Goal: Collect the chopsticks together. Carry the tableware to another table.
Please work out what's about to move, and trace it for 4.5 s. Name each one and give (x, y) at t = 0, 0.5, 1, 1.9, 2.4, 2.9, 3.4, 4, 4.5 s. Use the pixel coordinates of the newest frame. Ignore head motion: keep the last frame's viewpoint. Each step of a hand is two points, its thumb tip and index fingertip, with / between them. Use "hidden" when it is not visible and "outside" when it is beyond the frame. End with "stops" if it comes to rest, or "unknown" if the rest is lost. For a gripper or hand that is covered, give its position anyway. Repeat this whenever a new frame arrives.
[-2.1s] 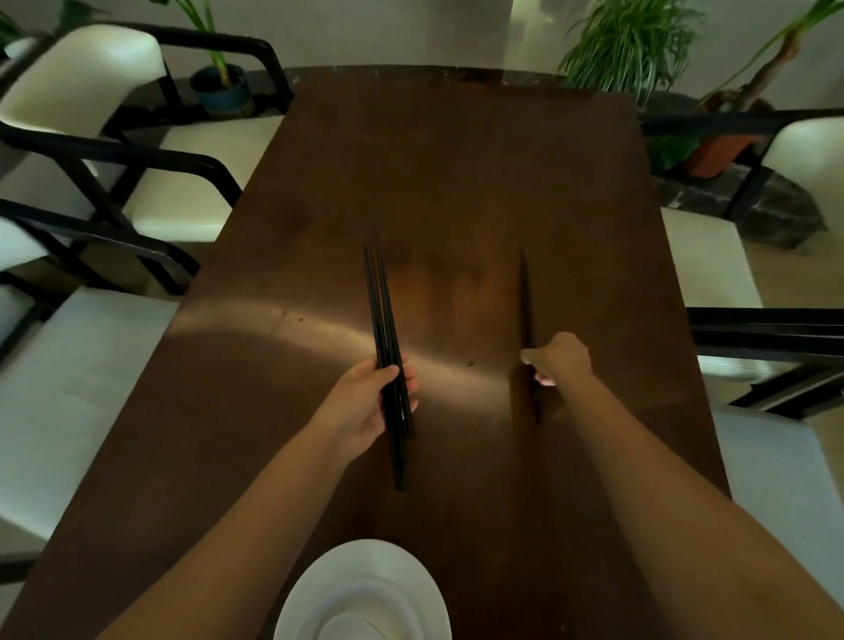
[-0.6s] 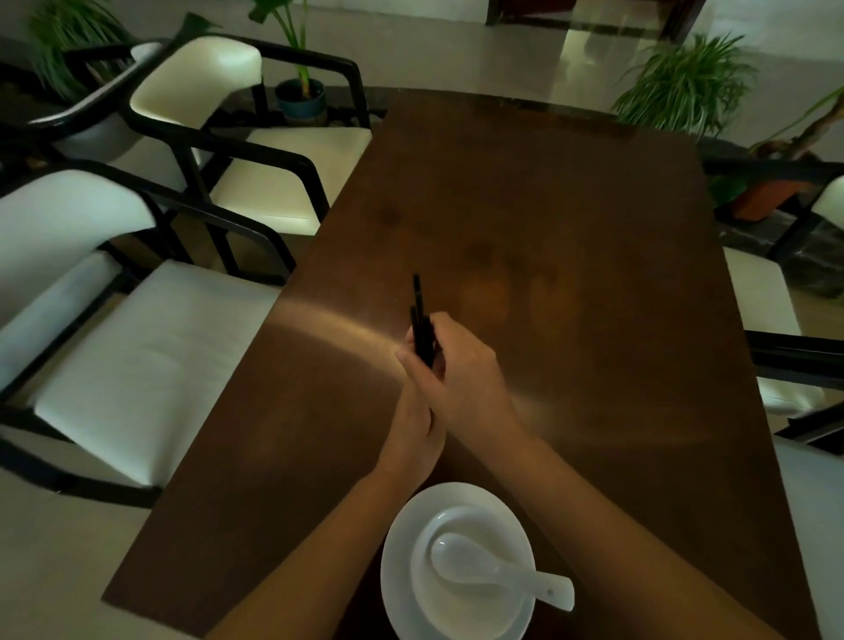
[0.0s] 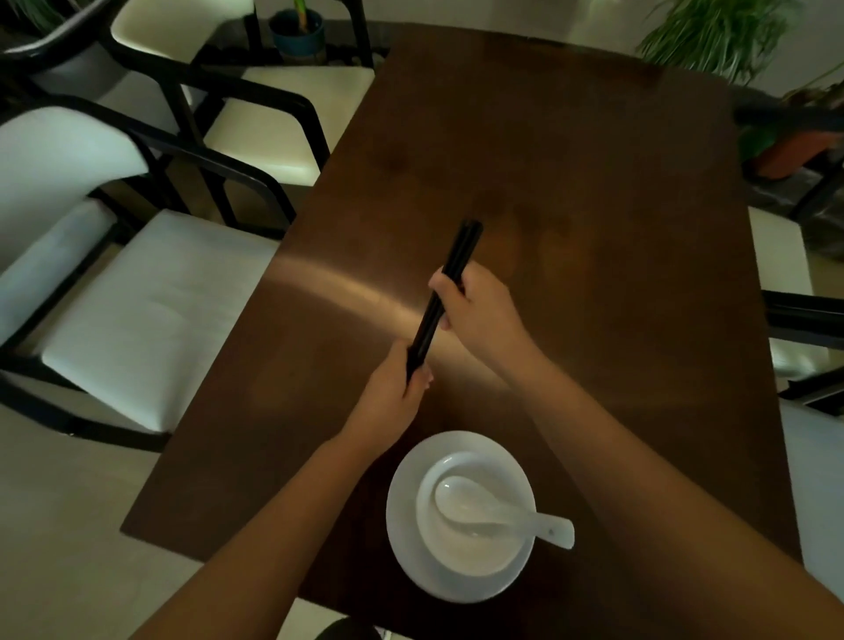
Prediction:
bundle of black chopsticks: (437, 303) (406, 453) (424, 471) (418, 482) (418, 482) (418, 486) (428, 486) (493, 519) outside
white ceramic spoon: (497, 512) (497, 512) (497, 512) (497, 512) (497, 512) (495, 510) (512, 516) (596, 578) outside
stack of small white bowls: (471, 515) (471, 515) (471, 515) (471, 515) (471, 515) (468, 506) (483, 507) (559, 559) outside
stack of white plates: (460, 517) (460, 517) (460, 517) (460, 517) (460, 517) (459, 515) (472, 519) (533, 567) outside
left hand: (424, 369)/(432, 366) (394, 504)/(405, 487) (414, 514)/(408, 481) (393, 502)/(379, 461) (419, 488)/(416, 458) (424, 494)/(421, 463) (439, 494)/(442, 466) (516, 537)/(510, 502) outside
right hand: (432, 275)/(432, 288) (418, 397)/(424, 394) (437, 406)/(445, 406) (479, 363)/(485, 370) (545, 542)/(535, 516) (520, 537)/(522, 509) (532, 548)/(536, 519) (611, 624)/(611, 591) outside

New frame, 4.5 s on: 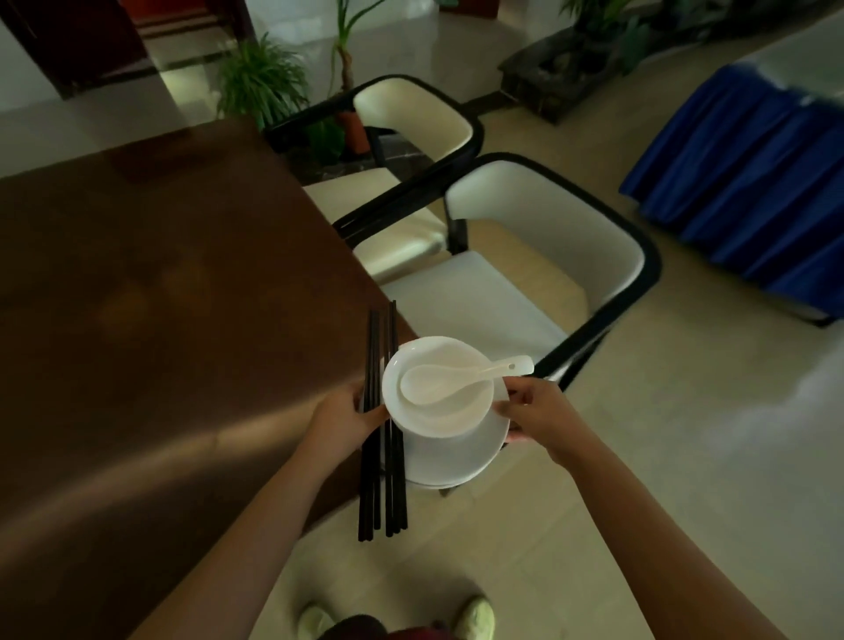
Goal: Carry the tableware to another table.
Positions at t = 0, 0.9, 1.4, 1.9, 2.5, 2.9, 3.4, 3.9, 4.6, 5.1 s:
bundle of black chopsticks: (381, 420) (768, 287) outside outside outside outside outside outside outside outside
white ceramic spoon: (462, 377) outside outside outside outside outside outside outside outside outside
stack of small white bowls: (438, 387) outside outside outside outside outside outside outside outside outside
stack of white plates: (438, 418) (833, 309) outside outside outside outside outside outside outside outside
left hand: (399, 397)/(388, 382) (806, 275)/(787, 273) outside outside outside outside outside outside outside outside
right hand: (497, 409)/(481, 384) outside outside outside outside outside outside outside outside outside

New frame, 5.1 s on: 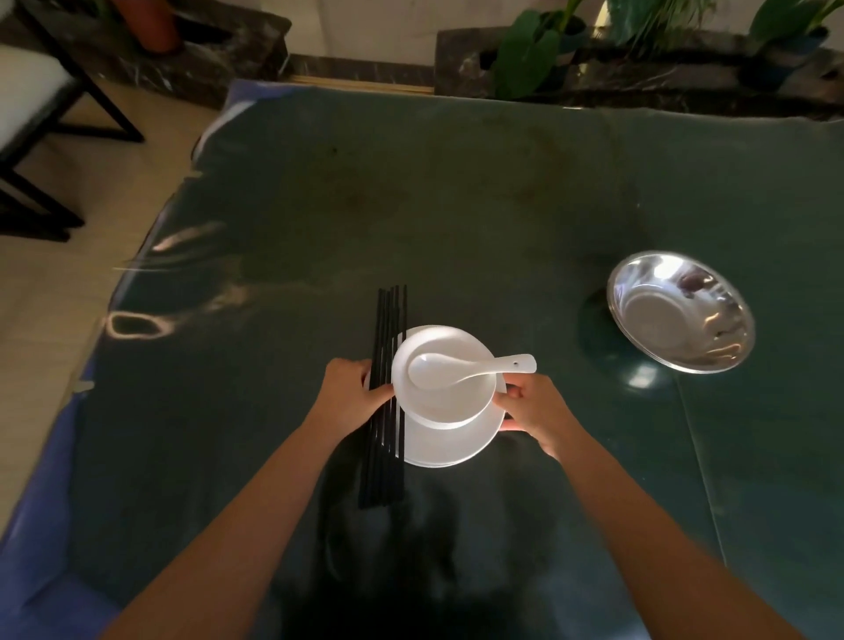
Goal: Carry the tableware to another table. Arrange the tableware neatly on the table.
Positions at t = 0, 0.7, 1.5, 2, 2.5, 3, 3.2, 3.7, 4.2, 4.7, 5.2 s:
bundle of black chopsticks: (386, 393) (387, 391) (341, 395) (230, 336) (229, 324) stops
white ceramic spoon: (466, 369) (465, 369) (466, 372) (291, 302) (310, 299) (316, 299) (316, 300) (306, 294) stops
stack of small white bowls: (443, 376) (445, 376) (445, 376) (445, 376) (445, 376) (445, 376) (445, 376) (445, 376) (445, 376) (444, 377) (426, 358)
left hand: (399, 383)/(379, 394) (415, 437)/(364, 386) (340, 421)/(333, 410) (213, 350)/(213, 328) (227, 341)/(212, 334) (232, 336)/(206, 313) (234, 338)/(214, 317) (233, 343)/(208, 313) (359, 325)/(365, 330) (404, 375)/(412, 348) (389, 365)/(392, 334)
right hand: (491, 396)/(480, 379) (509, 346)/(496, 347) (494, 376)/(487, 388) (300, 324)/(288, 330) (314, 323)/(315, 331) (307, 310)/(331, 311) (307, 316)/(323, 312) (296, 308)/(316, 306) (453, 339)/(463, 315) (488, 387)/(484, 368) (487, 364)/(482, 362)

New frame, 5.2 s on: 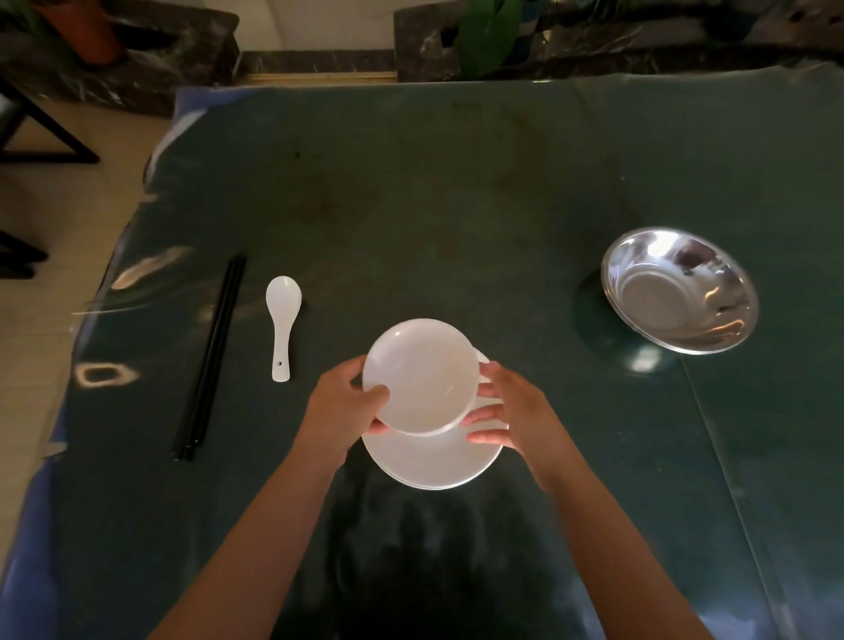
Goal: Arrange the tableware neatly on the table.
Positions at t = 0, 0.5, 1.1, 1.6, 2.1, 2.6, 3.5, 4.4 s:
stack of small white bowls: (421, 376) (350, 348) (360, 314) (372, 314) (372, 313) (372, 313) (372, 313) (368, 307)
stack of white plates: (433, 416) (437, 407) (507, 348) (507, 348) (510, 348) (501, 309) (503, 294) (503, 294)
left hand: (382, 388)/(382, 355) (319, 368)/(317, 347) (332, 332)/(321, 311) (328, 321)/(328, 330) (462, 376)/(467, 370) (456, 328)/(457, 321) (457, 347)/(457, 350) (326, 322)/(332, 302)
right hand: (486, 375)/(481, 371) (495, 405)/(498, 400) (560, 343)/(558, 342) (569, 341)/(564, 340) (577, 362)/(557, 335) (563, 324)/(547, 302) (562, 323)/(568, 314) (406, 304)/(400, 292)

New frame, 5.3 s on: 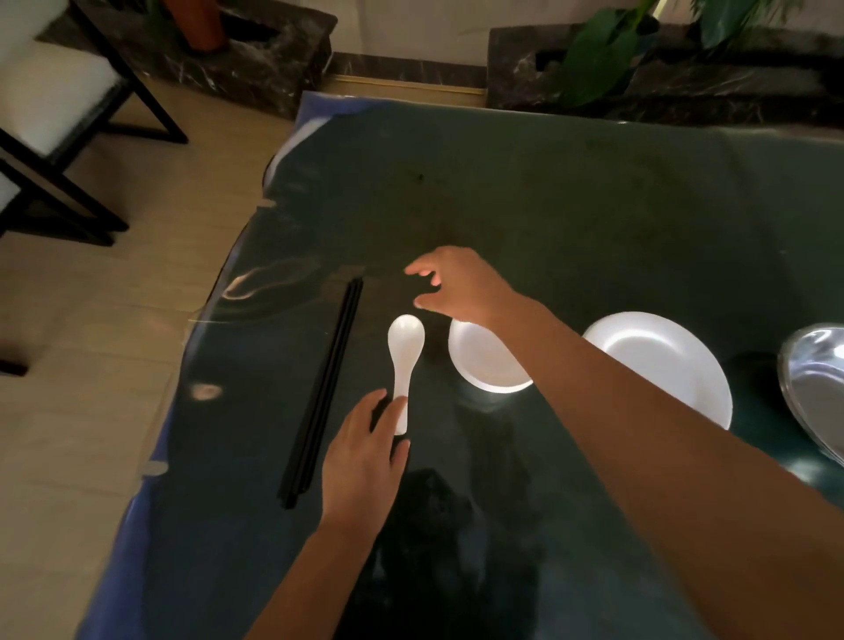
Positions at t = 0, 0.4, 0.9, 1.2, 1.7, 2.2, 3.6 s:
bundle of black chopsticks: (323, 391) (323, 391) (323, 391) (323, 391) (323, 384) (329, 352) (322, 347)
white ceramic spoon: (404, 368) (403, 362) (402, 333) (402, 342) stops
left hand: (403, 452)/(400, 409) (400, 434)/(401, 404) (404, 399)/(398, 363) (328, 479)/(285, 428) (320, 483)/(305, 440) (317, 469)/(319, 407) (305, 449)/(335, 403)
right hand: (416, 300)/(406, 270) (414, 314)/(398, 319) (406, 292)/(398, 289) (353, 279)/(358, 260) (335, 284)/(345, 274) (340, 267)/(345, 252) (332, 304)/(328, 263)

